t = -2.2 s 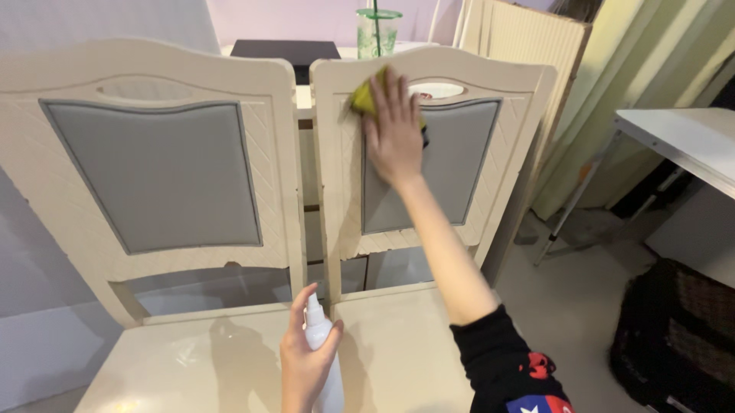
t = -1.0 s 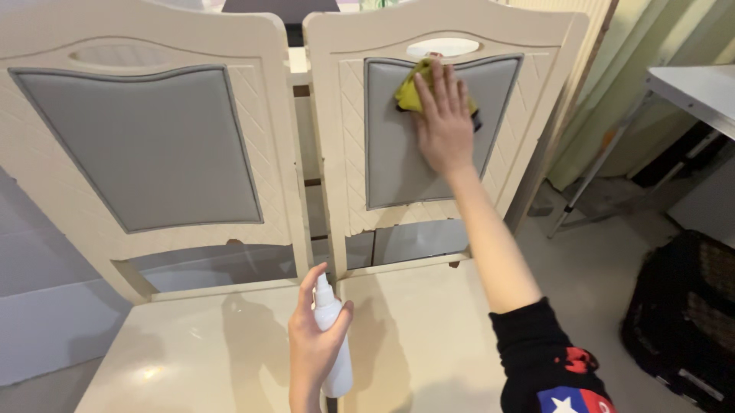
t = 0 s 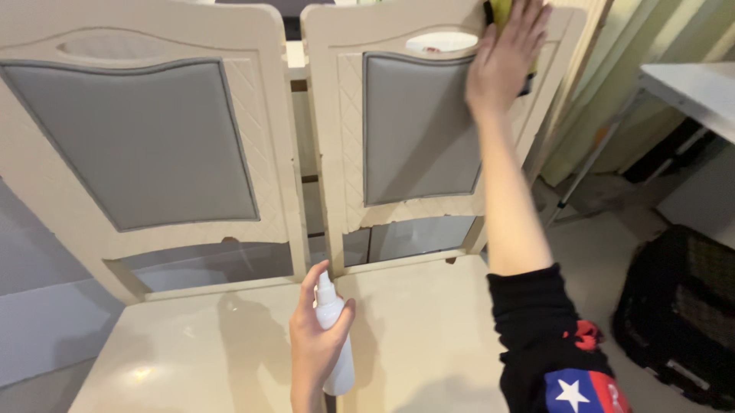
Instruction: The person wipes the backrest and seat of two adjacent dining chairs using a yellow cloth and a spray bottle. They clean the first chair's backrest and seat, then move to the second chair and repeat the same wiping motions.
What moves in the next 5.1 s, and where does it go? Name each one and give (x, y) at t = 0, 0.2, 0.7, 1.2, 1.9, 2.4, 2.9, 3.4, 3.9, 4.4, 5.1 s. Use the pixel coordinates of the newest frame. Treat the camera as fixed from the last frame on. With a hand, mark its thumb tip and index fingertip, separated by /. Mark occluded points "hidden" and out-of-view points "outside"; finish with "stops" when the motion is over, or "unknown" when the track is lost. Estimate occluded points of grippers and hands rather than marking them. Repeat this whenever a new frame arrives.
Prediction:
yellow cloth: (509, 32) (440, 24) (549, 30) (468, 46) (550, 39) (365, 33) (345, 48) (421, 36) (504, 43) (549, 48) (521, 96)
right hand: (491, 29)/outside (431, 34)/outside (524, 41)/(556, 7) (448, 52)/(464, 12) (523, 49)/(557, 20) (346, 46)/outside (322, 72)/(322, 21) (409, 45)/(417, 7) (497, 41)/(514, 10) (544, 52)/(562, 17) (506, 110)/(524, 79)

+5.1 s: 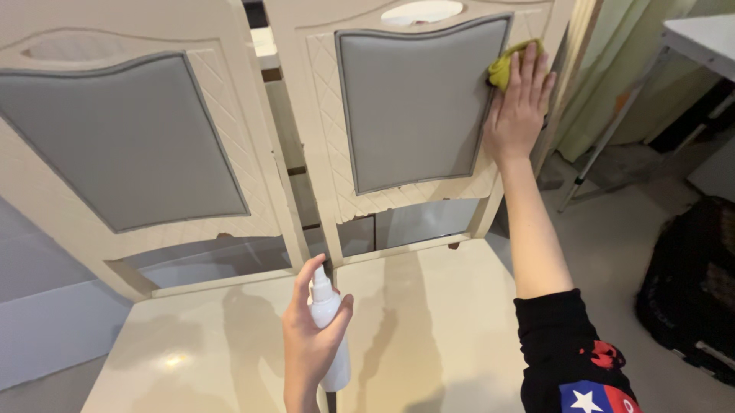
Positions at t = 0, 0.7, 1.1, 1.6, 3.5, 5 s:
yellow cloth: (517, 71) (523, 66) (540, 29) (508, 116) (536, 80) (434, 106)
white spray bottle: (328, 328) (331, 329) (333, 327) (332, 328) (344, 328) (339, 327)
left hand: (349, 300)/(322, 259) (350, 301)/(323, 259) (352, 300)/(326, 259) (352, 300)/(326, 259) (363, 303)/(339, 260) (357, 302)/(329, 260)
right hand: (502, 87)/(519, 52) (505, 80)/(524, 42) (525, 43)/(543, 3) (492, 123)/(507, 90) (496, 77)/(510, 47) (419, 108)/(428, 74)

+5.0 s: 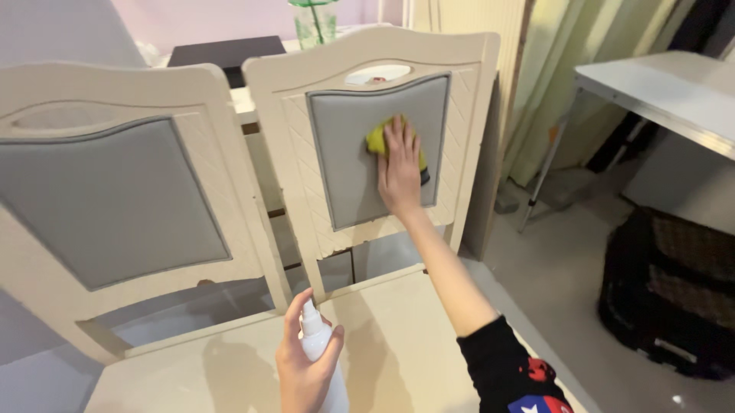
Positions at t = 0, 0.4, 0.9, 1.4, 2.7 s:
yellow cloth: (396, 147) (394, 96) (383, 143) (365, 146) (324, 103)
right hand: (383, 149)/(389, 120) (378, 104)/(379, 70) (370, 149)/(370, 120) (354, 152)/(355, 120) (304, 117)/(302, 80)

